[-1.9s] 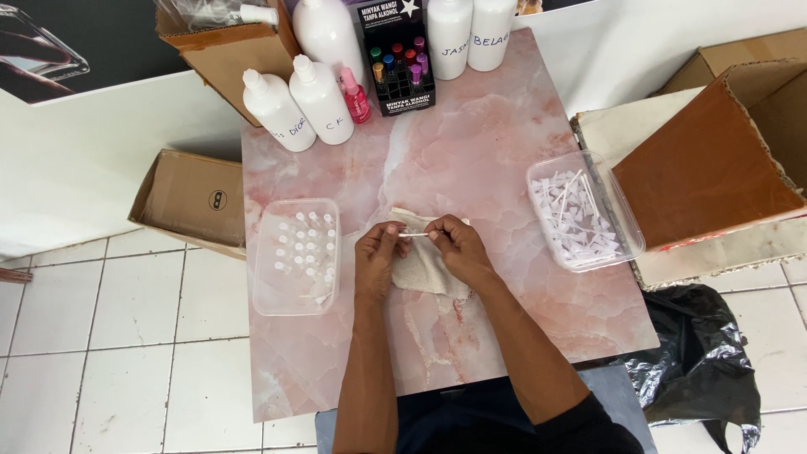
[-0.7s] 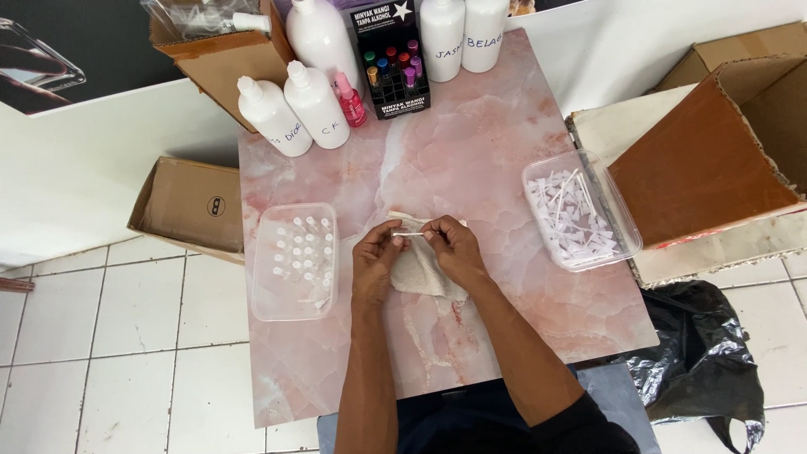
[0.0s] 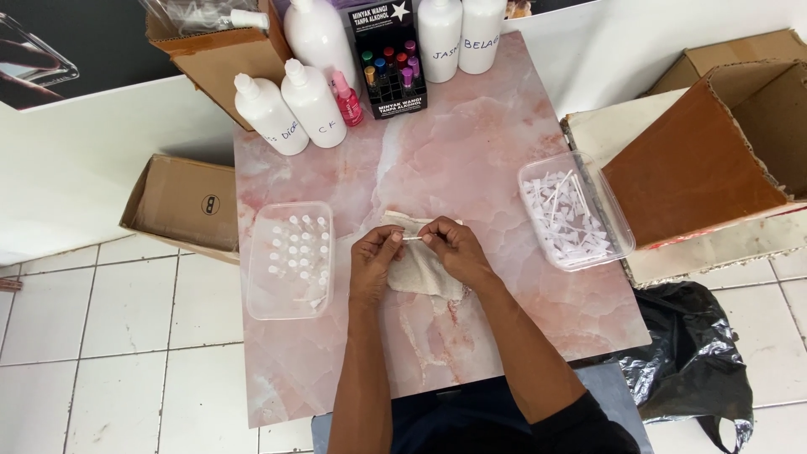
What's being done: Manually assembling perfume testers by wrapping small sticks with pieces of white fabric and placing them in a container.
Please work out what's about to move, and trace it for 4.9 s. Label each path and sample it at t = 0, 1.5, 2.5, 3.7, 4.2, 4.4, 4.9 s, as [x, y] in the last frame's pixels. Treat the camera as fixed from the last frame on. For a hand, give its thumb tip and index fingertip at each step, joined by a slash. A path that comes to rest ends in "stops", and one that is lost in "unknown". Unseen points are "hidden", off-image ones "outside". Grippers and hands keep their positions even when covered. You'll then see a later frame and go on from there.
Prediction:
small clear glass vial: [398, 238] [408, 233] [414, 230] [412, 231] [412, 230] [408, 233] [400, 234]
right hand: [426, 238]/[421, 239] [430, 227]/[423, 233] stops

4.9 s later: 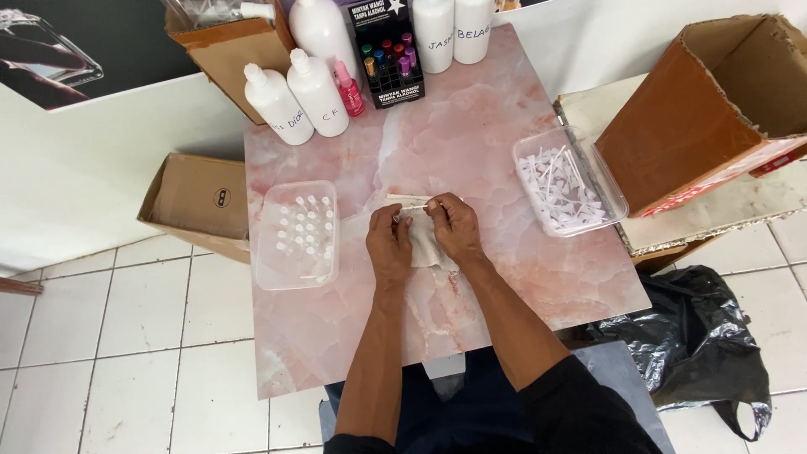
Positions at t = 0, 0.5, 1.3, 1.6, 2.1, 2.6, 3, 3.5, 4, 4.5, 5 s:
white cotton swab: [417, 207] [416, 206] [414, 210] [413, 207] [408, 200] [405, 176] [402, 169] [400, 168] stops
small clear glass vial: [402, 211] [401, 208] [397, 214] [397, 210] [393, 204] [388, 182] [387, 173] stops
left hand: [406, 218]/[400, 208] [406, 217]/[399, 207] [406, 217]/[398, 204] [403, 217]/[399, 200] [398, 210]/[395, 194] [397, 189]/[390, 174] [394, 180]/[386, 166] [393, 175]/[381, 158] [393, 171]/[384, 159] [388, 172]/[384, 161] [375, 160]/[389, 177]
right hand: [433, 200]/[427, 209] [432, 200]/[425, 208] [429, 202]/[422, 209] [429, 203]/[422, 210] [422, 199]/[414, 201] [421, 173]/[411, 170] [416, 169]/[411, 167] [413, 169]/[403, 167] [413, 160]/[402, 160] [412, 168]/[407, 171] [401, 165]/[400, 166]

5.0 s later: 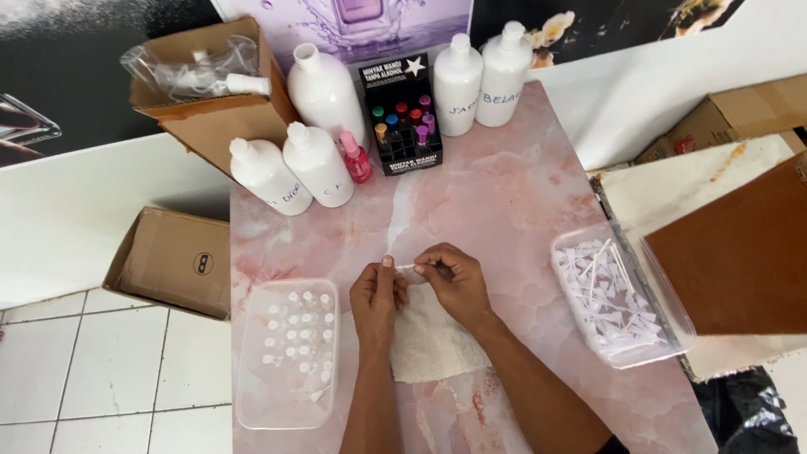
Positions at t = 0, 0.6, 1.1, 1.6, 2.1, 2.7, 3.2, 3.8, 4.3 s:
white cotton swab: [409, 266] [433, 254] [427, 262] [426, 256] [423, 266] [443, 246] [440, 260] [443, 263] [446, 265]
small clear glass vial: [396, 269] [424, 267] [415, 274] [405, 270] [410, 274] [405, 271] [404, 272] [401, 283] [477, 301]
left hand: [384, 257]/[401, 276] [434, 280]/[417, 255] [421, 277]/[419, 264] [416, 273]/[409, 259] [418, 276]/[413, 263] [414, 277]/[406, 264] [415, 279]/[408, 262] [410, 281]/[398, 268] [477, 299]/[479, 295]
right hand: [416, 265]/[415, 267] [430, 254]/[424, 247] [430, 255]/[422, 248] [439, 246]/[443, 244] [424, 260]/[426, 258] [456, 234]/[463, 233] [450, 259]/[450, 260] [460, 255]/[457, 261] [487, 311]/[482, 306]

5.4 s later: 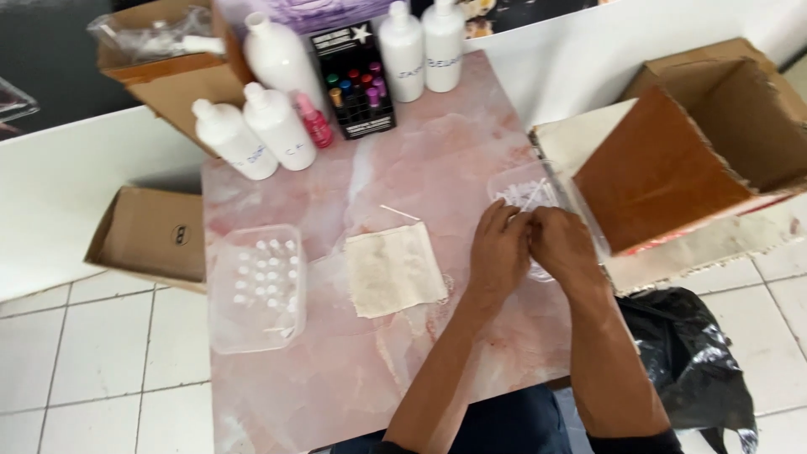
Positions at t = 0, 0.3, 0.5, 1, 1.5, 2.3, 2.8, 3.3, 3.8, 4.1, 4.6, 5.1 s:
left hand: [527, 231]/[528, 216] [529, 225]/[534, 209] [510, 222]/[516, 205] [366, 214]/[358, 214] [359, 216]/[360, 209] [380, 225]/[362, 213] [377, 226]/[367, 216] stops
right hand: [533, 230]/[528, 225] [543, 223]/[538, 218] [534, 220]/[527, 221] [374, 222]/[372, 208] [372, 206]/[378, 193] [367, 206]/[363, 200] [370, 214]/[363, 212] [370, 217]/[359, 216] [368, 217]/[360, 217] [375, 217]/[363, 222] [371, 222]/[363, 219] [367, 220]/[363, 218]

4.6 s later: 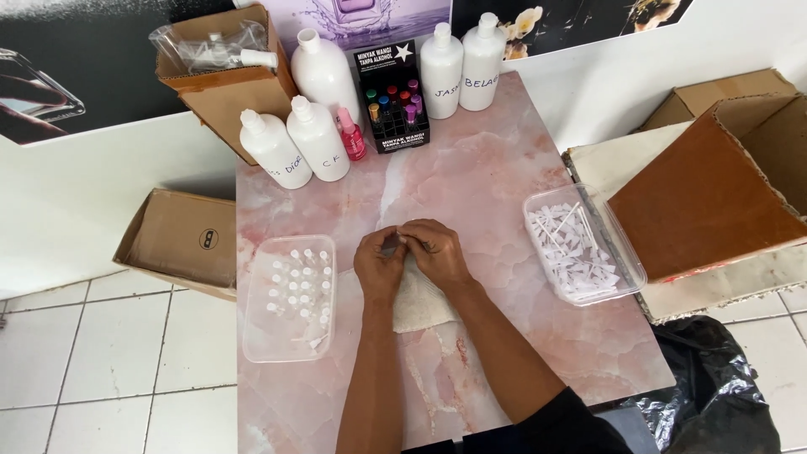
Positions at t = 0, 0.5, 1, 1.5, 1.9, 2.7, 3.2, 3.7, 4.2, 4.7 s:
small clear glass vial: [397, 238] [394, 239] [399, 231] [310, 275] [278, 317] hidden hidden hidden hidden hidden
small white vial cap: [403, 230] [404, 228] [404, 225] [313, 267] [275, 312] hidden hidden hidden hidden hidden
left hand: [406, 242]/[399, 231] [402, 240]/[397, 233] [412, 231]/[404, 222] [320, 277]/[314, 263] [235, 327]/[237, 306] [234, 312]/[268, 325] [230, 314]/[259, 324] [294, 308]/[297, 276] [671, 149]/[681, 127] [777, 111]/[738, 132]
right hand: [404, 235]/[397, 232] [399, 233]/[396, 232] [405, 227]/[403, 224] [314, 271]/[307, 271] [288, 317]/[277, 320] [295, 317]/[299, 319] [291, 316]/[298, 314] [324, 291]/[309, 292] [760, 162]/[763, 150] [695, 197]/[701, 202]

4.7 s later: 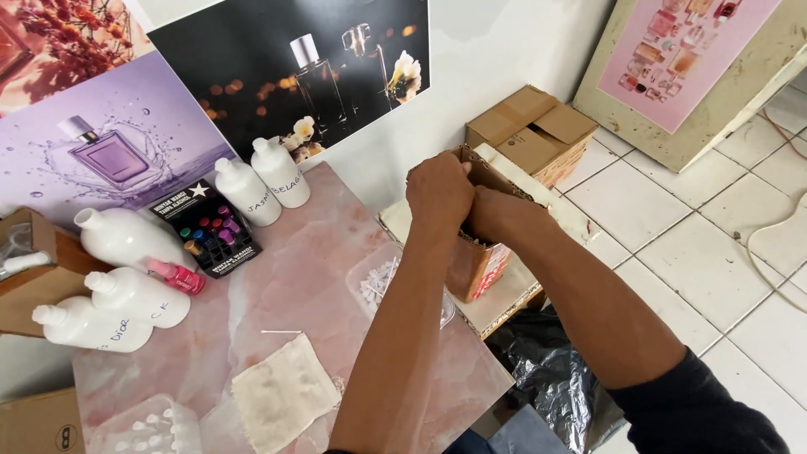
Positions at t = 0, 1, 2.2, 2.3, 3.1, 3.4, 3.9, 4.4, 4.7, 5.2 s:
cream fabric cloth: [285, 392] [285, 392] [285, 392] [285, 392] [285, 392] [290, 405] [292, 407] [283, 395] [270, 376] [266, 376]
small clear glass vial: hidden hidden [416, 185] [354, 231] [241, 369] [241, 367] [239, 370] [240, 362] [240, 364] [252, 366]
left hand: [466, 162]/[456, 181] [472, 149]/[470, 182] [422, 194]/[409, 185] [363, 234]/[354, 226] [239, 374]/[234, 364] [243, 370]/[239, 359] [242, 373]/[236, 363] [243, 369]/[232, 352] [245, 368]/[234, 357] [263, 363]/[254, 353]
right hand: [474, 226]/[480, 227] [471, 222]/[485, 228] [415, 205]/[404, 185] [357, 241]/[341, 232] [272, 381]/[263, 365] [275, 372]/[271, 363] [283, 363]/[283, 361] [276, 354]/[280, 351] [280, 331]/[281, 336] [268, 348]/[260, 347]

